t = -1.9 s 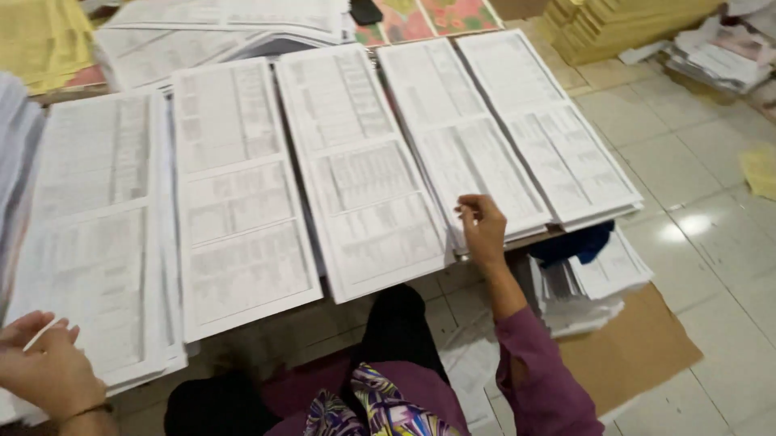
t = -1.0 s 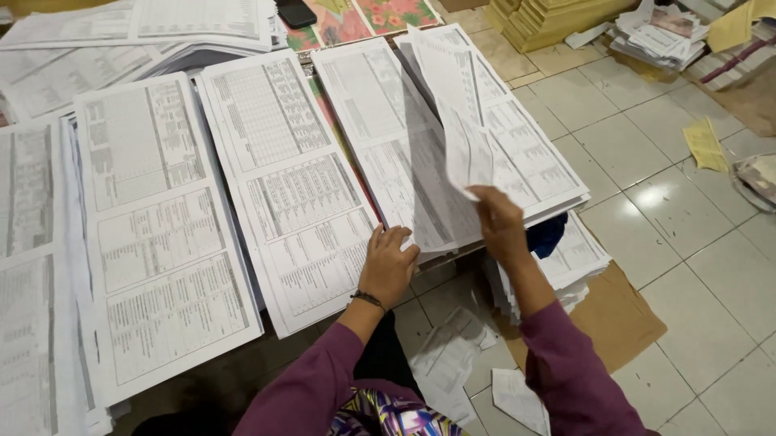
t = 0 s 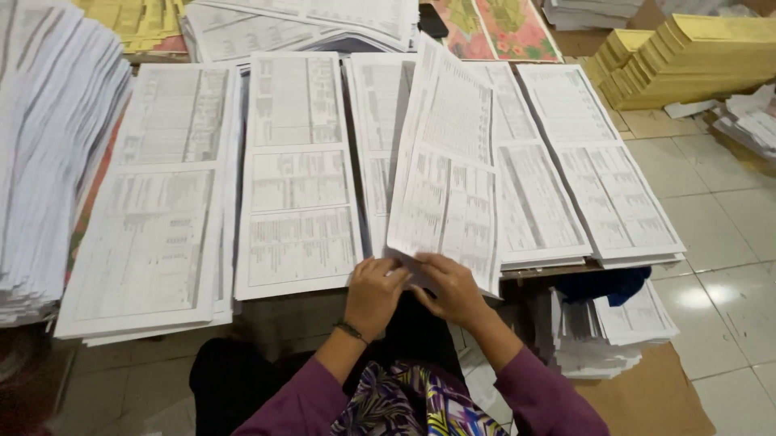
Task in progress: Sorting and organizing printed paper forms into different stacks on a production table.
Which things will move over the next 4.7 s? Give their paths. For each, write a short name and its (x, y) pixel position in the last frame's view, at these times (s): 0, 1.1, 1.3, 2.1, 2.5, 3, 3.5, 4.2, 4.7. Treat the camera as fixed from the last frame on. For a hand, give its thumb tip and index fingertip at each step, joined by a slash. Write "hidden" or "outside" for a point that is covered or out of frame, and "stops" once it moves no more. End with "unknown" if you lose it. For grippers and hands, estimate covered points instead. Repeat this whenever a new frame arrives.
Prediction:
set of white printed forms: (449, 163) (317, 181) (333, 173) (292, 145) (279, 201) (248, 214) (200, 247) (266, 196) (270, 216)
left hand: (408, 278)/(408, 274) (219, 330)/(179, 293) (171, 325)/(168, 321) (317, 321)/(325, 306) (254, 347)/(262, 360) (246, 343)/(267, 327) (96, 395)/(111, 372) outside (40, 281)/(38, 257)
right hand: (410, 286)/(415, 272) (321, 247)/(319, 249) (366, 236)/(365, 230) (304, 207)/(285, 209) (260, 341)/(234, 334) (256, 361)/(198, 327) (404, 219)/(403, 209) (479, 192)/(477, 175) (432, 228)/(430, 216)

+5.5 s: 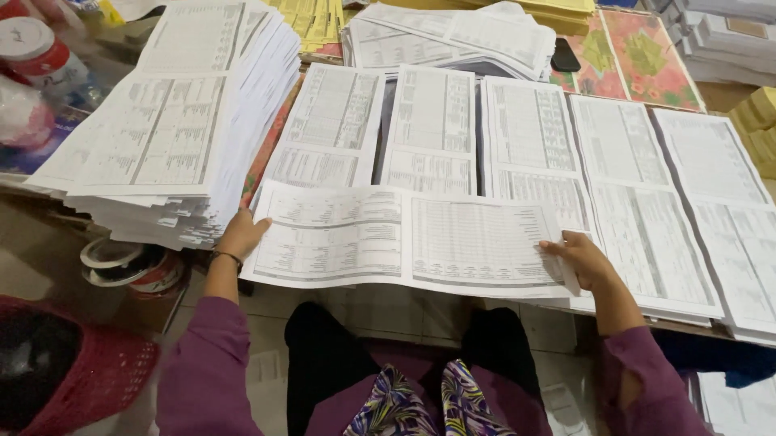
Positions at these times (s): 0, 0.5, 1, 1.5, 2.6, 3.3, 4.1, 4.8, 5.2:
set of white printed forms: (406, 240) (430, 190) (429, 227) (216, 84) (168, 92) stops
set of white printed forms: (725, 212) (725, 212) (725, 212) (725, 212) (725, 212) outside (771, 199) (731, 190) (695, 194)
left hand: (272, 223)/(252, 207) (232, 197)/(234, 179) (240, 230)/(253, 218) (85, 202)/(89, 200) (163, 208)/(128, 183) (612, 314)/(628, 273) (637, 290)/(635, 289) (534, 269)/(537, 263) (530, 277)/(529, 251)
right hand: (538, 246)/(544, 247) (593, 227)/(593, 215) (587, 235)/(585, 222) (555, 243)/(549, 241) (541, 240)/(544, 237) (762, 328)/(769, 320) (649, 298)/(648, 291) (636, 300)/(634, 297) (665, 285)/(659, 285)

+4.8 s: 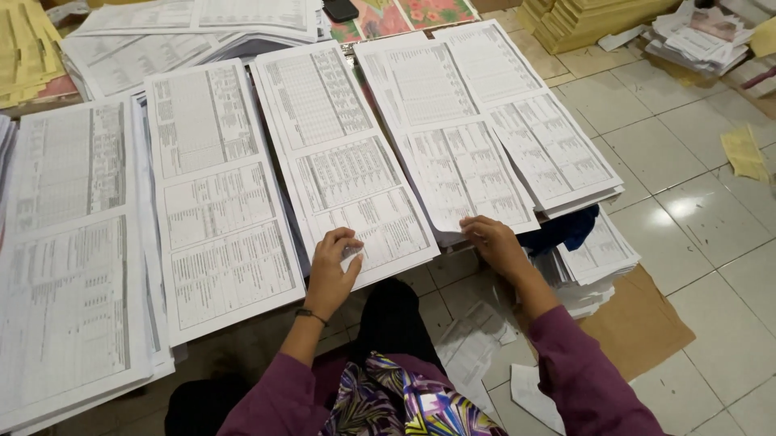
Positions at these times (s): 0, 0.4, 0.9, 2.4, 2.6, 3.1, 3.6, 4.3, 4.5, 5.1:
set of white printed forms: (449, 127) (447, 131) (435, 133) (229, 184) (204, 229) (217, 201) (95, 196) (102, 273) (104, 285) (103, 294)
left hand: (361, 256)/(361, 248) (357, 268)/(347, 242) (344, 298)/(333, 261) (211, 335)/(213, 327) (211, 325)/(211, 323) (49, 386)/(60, 374) (210, 318)/(229, 285) (160, 419)/(183, 393) (173, 402)/(197, 367) outside/(105, 423)
right hand: (465, 236)/(462, 235) (487, 208)/(483, 209) (486, 201)/(494, 186) (258, 262)/(245, 269) (225, 342)/(217, 331) (314, 227)/(319, 205) (191, 176)/(138, 169) (199, 393)/(117, 387) (202, 401)/(141, 396) (320, 284)/(317, 273)

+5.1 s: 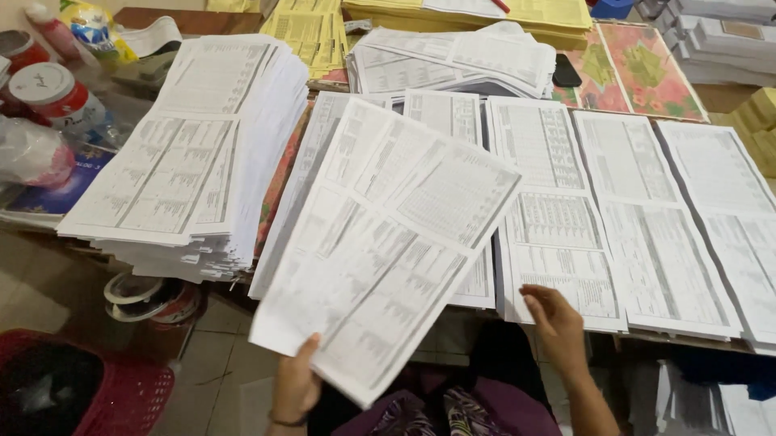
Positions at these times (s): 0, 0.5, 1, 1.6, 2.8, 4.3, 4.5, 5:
set of white printed forms: (388, 236) (400, 306) (385, 311) (371, 300) (337, 294) (434, 239) (427, 267) (426, 270)
left hand: (316, 338)/(315, 328) (235, 360)/(239, 346) (238, 379)/(248, 365) (253, 383)/(254, 362) (184, 400)/(177, 379) (281, 217)/(276, 214) (297, 254)/(281, 237) (294, 249)/(289, 247)
right hand: (527, 302)/(523, 292) (568, 275)/(548, 254) (592, 317)/(578, 323) (453, 308)/(437, 307) (567, 261)/(556, 260) (591, 243)/(592, 241) (565, 266)/(569, 257) (558, 273)/(562, 271)

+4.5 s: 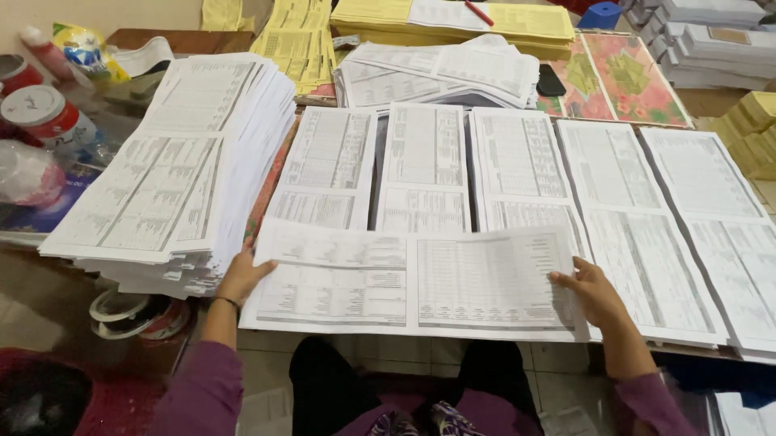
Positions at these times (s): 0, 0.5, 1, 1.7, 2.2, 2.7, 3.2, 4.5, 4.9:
set of white printed forms: (410, 279) (411, 281) (434, 235) (336, 204) (153, 118) (176, 143) (198, 142) hidden hidden
left hand: (281, 268)/(266, 251) (278, 263)/(274, 261) (258, 244)/(258, 225) (170, 290)/(180, 289) (131, 233)/(102, 207) (148, 238)/(130, 213) (184, 263)/(168, 249) (609, 321)/(613, 319) (617, 313)/(618, 315)
right hand: (545, 274)/(550, 265) (541, 281)/(547, 279) (590, 269)/(587, 267) (563, 257)/(553, 257) (544, 275)/(541, 274) (544, 277)/(541, 274) (533, 283)/(533, 274) (750, 334)/(750, 340) outside

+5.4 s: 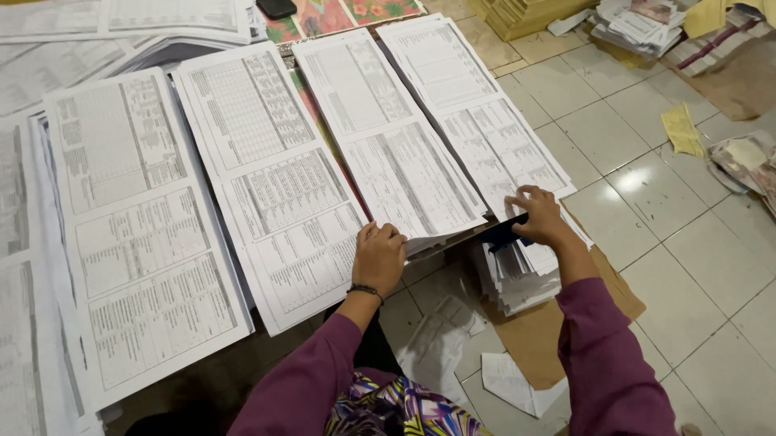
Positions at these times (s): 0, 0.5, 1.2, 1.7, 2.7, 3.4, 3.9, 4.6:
set of white printed forms: (470, 107) (468, 107) (467, 106) (469, 106) (404, 145) (309, 152) (264, 201) (156, 217)
left hand: (402, 245)/(404, 243) (403, 246)/(403, 243) (403, 247)/(403, 243) (403, 247)/(402, 243) (399, 238)/(401, 230) (309, 317)/(300, 303) (301, 305)/(299, 305) (159, 376)/(156, 367)
right hand: (514, 225)/(508, 203) (514, 214)/(508, 197) (510, 223)/(507, 201) (510, 219)/(507, 203) (414, 240)/(413, 202) (342, 229)/(338, 237) (313, 304)/(308, 289) (211, 281)/(191, 283)

